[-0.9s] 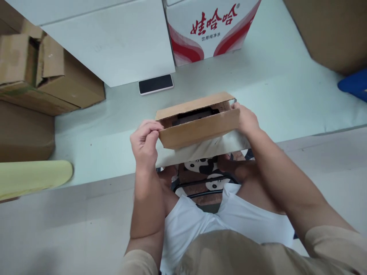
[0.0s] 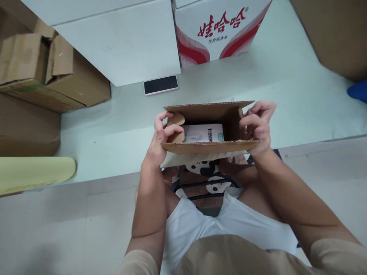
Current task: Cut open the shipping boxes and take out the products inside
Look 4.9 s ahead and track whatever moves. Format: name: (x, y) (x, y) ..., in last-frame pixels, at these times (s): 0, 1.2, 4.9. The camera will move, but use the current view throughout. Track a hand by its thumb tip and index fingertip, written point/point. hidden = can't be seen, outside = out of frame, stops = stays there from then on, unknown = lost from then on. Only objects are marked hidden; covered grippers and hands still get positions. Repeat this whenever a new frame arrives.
brown cardboard shipping box: (209, 128) (206, 126) (206, 111)
teal and white product box: (204, 134) hidden outside
left hand: (157, 127)/(178, 137) (216, 134)/(214, 140) (154, 36)/(163, 24)
right hand: (262, 130)/(236, 129) (218, 157)/(231, 111) outside

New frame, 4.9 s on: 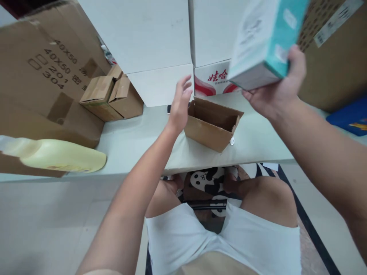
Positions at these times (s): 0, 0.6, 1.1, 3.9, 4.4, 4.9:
teal and white product box: (267, 42) (263, 98) (253, 75) hidden hidden hidden
plain narrow cardboard shipping box: (126, 98) (126, 98) (126, 98) (126, 98) (127, 101) (133, 107)
left hand: (190, 84)/(192, 78) (172, 121)/(176, 126) (169, 116)/(173, 123) (163, 128)/(165, 135) (149, 125)/(151, 132) (127, 129)/(134, 133)
right hand: (287, 51)/(254, 54) (271, 97)/(270, 102) (257, 82)/(258, 81) (165, 95)/(164, 93) (117, 99)/(118, 97) (130, 104)/(136, 107)

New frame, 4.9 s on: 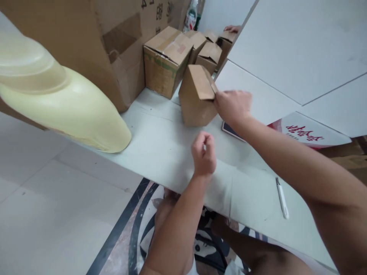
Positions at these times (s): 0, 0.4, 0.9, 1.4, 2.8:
plain narrow cardboard shipping box: (198, 95) (250, 160) (258, 166) (268, 179) (271, 181)
white utility knife: (282, 199) (282, 199) (286, 201) outside outside
left hand: (210, 135)/(212, 144) (239, 147)/(235, 133) (254, 151)/(248, 147) (268, 172)/(266, 156) (283, 179)/(272, 161)
right hand: (215, 97)/(216, 105) (286, 183)/(284, 176) (285, 203)/(287, 200) outside (344, 207)/(331, 202)

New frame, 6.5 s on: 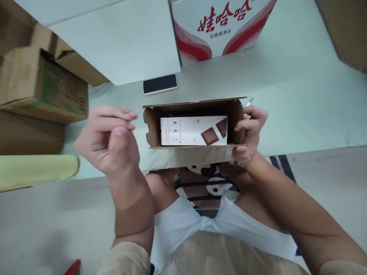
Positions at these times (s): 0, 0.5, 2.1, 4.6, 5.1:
plain narrow cardboard shipping box: (195, 124) (201, 125) (198, 102) (206, 94) (206, 94)
white product box with chocolate pictures: (194, 131) (206, 128) outside (331, 69) (298, 44)
left hand: (189, 118)/(188, 123) (206, 141)/(211, 138) unknown
right hand: (238, 152)/(229, 124) (233, 150)/(225, 130) (209, 139)/(228, 94) (360, 76)/(337, 73) unknown

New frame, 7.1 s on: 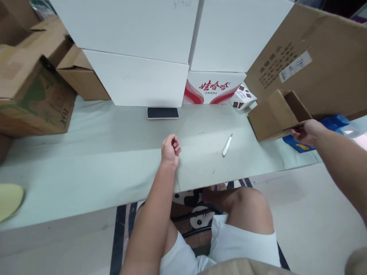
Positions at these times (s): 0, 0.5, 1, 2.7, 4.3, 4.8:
white utility knife: (227, 145) (227, 145) (227, 145) hidden (230, 144) (260, 138)
taped cardboard box with green print: (33, 95) (33, 95) (33, 95) (27, 96) (187, 143) (193, 150)
left hand: (175, 136)/(175, 142) (182, 130)/(181, 136) (177, 133)/(175, 139) unknown

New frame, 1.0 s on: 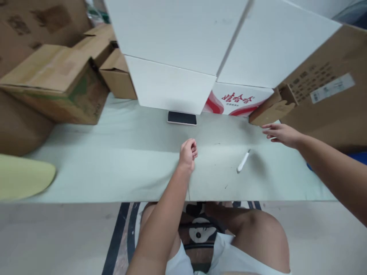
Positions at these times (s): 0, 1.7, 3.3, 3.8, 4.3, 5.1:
white utility knife: (243, 161) hidden (247, 158) (289, 161) (263, 165) (296, 171)
taped cardboard box with green print: (57, 84) (71, 88) (202, 152) (207, 161) (220, 162) (228, 161)

